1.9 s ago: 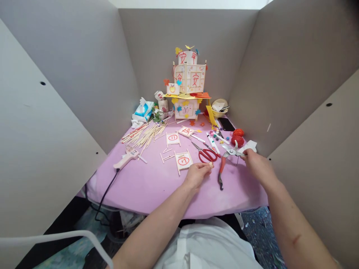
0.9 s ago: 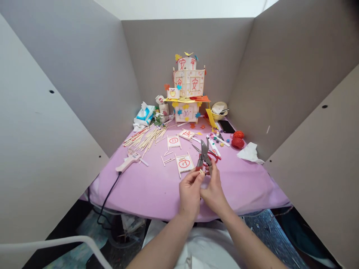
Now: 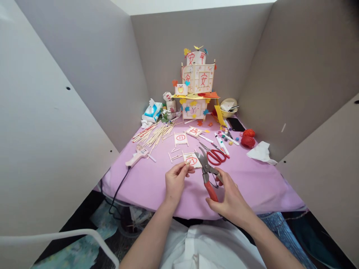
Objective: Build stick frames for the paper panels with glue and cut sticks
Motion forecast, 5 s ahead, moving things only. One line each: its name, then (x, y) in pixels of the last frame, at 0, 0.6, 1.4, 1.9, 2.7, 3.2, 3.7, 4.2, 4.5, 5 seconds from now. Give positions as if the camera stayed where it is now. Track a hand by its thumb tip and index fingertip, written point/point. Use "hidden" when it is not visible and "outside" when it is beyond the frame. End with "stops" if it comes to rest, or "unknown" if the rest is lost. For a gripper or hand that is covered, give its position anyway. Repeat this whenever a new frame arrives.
red-handled metal snips: (207, 173) (197, 181) (189, 181) (187, 175) (232, 161) (232, 164) (232, 165) (223, 162) (213, 156) (206, 158)
short wooden stick: (187, 164) (181, 168) (174, 170) (168, 169) (185, 158) hidden hidden hidden hidden hidden
short wooden stick: hidden hidden hidden hidden hidden hidden hidden (191, 159) (198, 165) (201, 173)
left hand: (188, 165)/(190, 164) (183, 168)/(187, 168) (176, 170)/(180, 169) (167, 169)/(168, 167) (188, 158)/(188, 157) (176, 149)/(176, 149) (175, 150)/(175, 149) (194, 157)/(193, 159) (200, 165)/(200, 165) (198, 174)/(202, 173)
right hand: (210, 197)/(214, 170) (209, 206)/(208, 179) (203, 202)/(200, 188) (198, 192)/(195, 184) (229, 175)/(231, 166) (230, 177)/(232, 168) (229, 177)/(231, 168) (216, 174)/(218, 166) (201, 167)/(206, 163) (204, 176)/(205, 171)

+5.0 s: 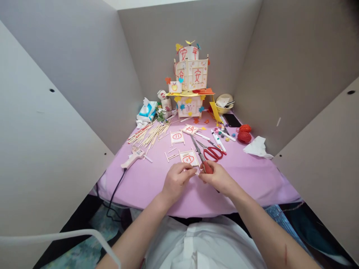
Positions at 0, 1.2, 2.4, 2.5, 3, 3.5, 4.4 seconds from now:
red-handled metal snips: (202, 157) (205, 164) (205, 161) (205, 161) (206, 164) (210, 154) (208, 153)
right hand: (200, 175)/(201, 170) (200, 177)/(202, 165) (199, 176)/(202, 162) (199, 176)/(202, 163) (201, 178)/(204, 166) (202, 170)/(204, 162) (200, 167)/(202, 161)

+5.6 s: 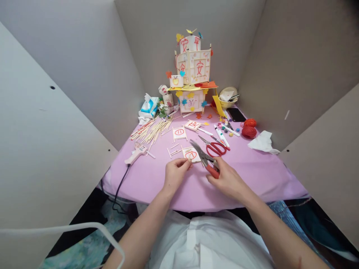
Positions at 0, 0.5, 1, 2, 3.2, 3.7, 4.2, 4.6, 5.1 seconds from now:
red-handled metal snips: (205, 159) (196, 174) (194, 173) (228, 152) (223, 154) (222, 154) (224, 151) (205, 158) (212, 159)
short wooden stick: (190, 160) (181, 161) (180, 164) (183, 151) hidden hidden hidden hidden hidden
short wooden stick: (173, 152) (173, 152) (173, 152) (173, 152) (173, 152) (173, 152) (186, 153) (199, 166) (199, 173)
left hand: (191, 161)/(193, 162) (182, 162)/(185, 164) (181, 164)/(185, 167) (184, 153)/(185, 152) (166, 147)/(167, 146) (171, 154)/(174, 154) (187, 157)/(186, 156) (199, 169)/(200, 167) (199, 176)/(199, 176)
right hand: (210, 175)/(210, 165) (206, 186)/(208, 180) (205, 187)/(207, 182) (230, 164)/(234, 157) (227, 166)/(230, 158) (226, 166)/(231, 158) (219, 164)/(219, 157) (207, 168)/(201, 160) (206, 172)/(204, 165)

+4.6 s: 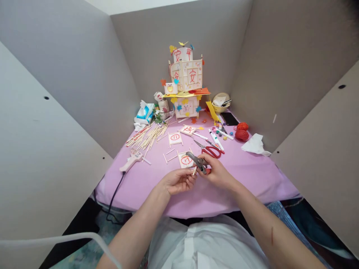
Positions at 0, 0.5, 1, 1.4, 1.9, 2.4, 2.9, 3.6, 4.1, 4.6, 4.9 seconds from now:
red-handled metal snips: (200, 163) (206, 163) (215, 158) (203, 170) (210, 167) (211, 166) (210, 166) (209, 164) (206, 165) (194, 174) (190, 173)
short wooden stick: (195, 171) (194, 178) (197, 170) (196, 171) (197, 174) (199, 174) (198, 173) (195, 170) (185, 162) (178, 162) (174, 165)
left hand: (194, 174)/(195, 172) (194, 181)/(194, 181) (195, 170)/(196, 169) (196, 168)/(198, 168) (197, 171)/(196, 171) (199, 172)/(199, 173) (198, 172)/(197, 171) (195, 169)/(196, 170) (186, 161)/(186, 162) (181, 162)/(183, 160) (178, 164)/(181, 163)
right hand: (202, 172)/(196, 165) (201, 176)/(199, 169) (205, 165)/(208, 160) (199, 177)/(201, 167) (200, 177)/(204, 166) (200, 176)/(205, 164) (199, 176)/(204, 164) (199, 176)/(204, 164) (200, 178)/(203, 167) (203, 186)/(205, 179) (200, 186)/(201, 179)

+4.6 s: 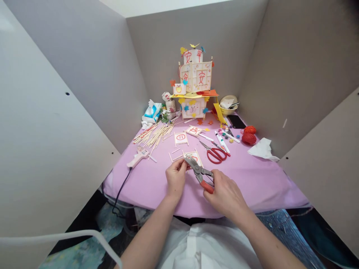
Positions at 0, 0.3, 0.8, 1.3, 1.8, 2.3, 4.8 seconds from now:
red-handled metal snips: (200, 173) (196, 172) (194, 173) (214, 162) (223, 161) (227, 162) (231, 166)
left hand: (187, 161)/(189, 159) (184, 162)/(188, 162) (184, 163)/(187, 163) (186, 159)/(186, 158) (189, 157)/(189, 158) (181, 143)/(182, 143) (175, 128)/(175, 128)
right hand: (208, 186)/(211, 179) (205, 186)/(207, 179) (202, 188)/(206, 182) (216, 176)/(218, 170) (225, 175)/(229, 170) (228, 174)/(232, 171) (232, 172)/(238, 170)

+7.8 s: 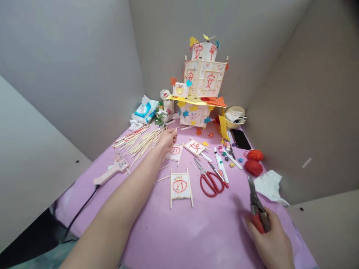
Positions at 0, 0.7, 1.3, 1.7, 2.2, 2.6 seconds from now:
red-handled metal snips: (257, 208) (199, 178) (216, 180) (217, 179) (182, 204) (195, 195)
short wooden stick: (176, 132) (183, 191) (186, 191) (186, 188) (183, 189) (181, 190)
left hand: (180, 128)/(182, 130) (186, 193)/(183, 193) (186, 196)/(184, 190) (186, 197)/(188, 190) (184, 194)/(184, 189) (180, 190)/(179, 183)
right hand: (248, 215)/(258, 209) (186, 194)/(189, 187) (197, 191)/(202, 183) (195, 190)/(202, 185) (189, 205)/(185, 200) (183, 200)/(188, 190)

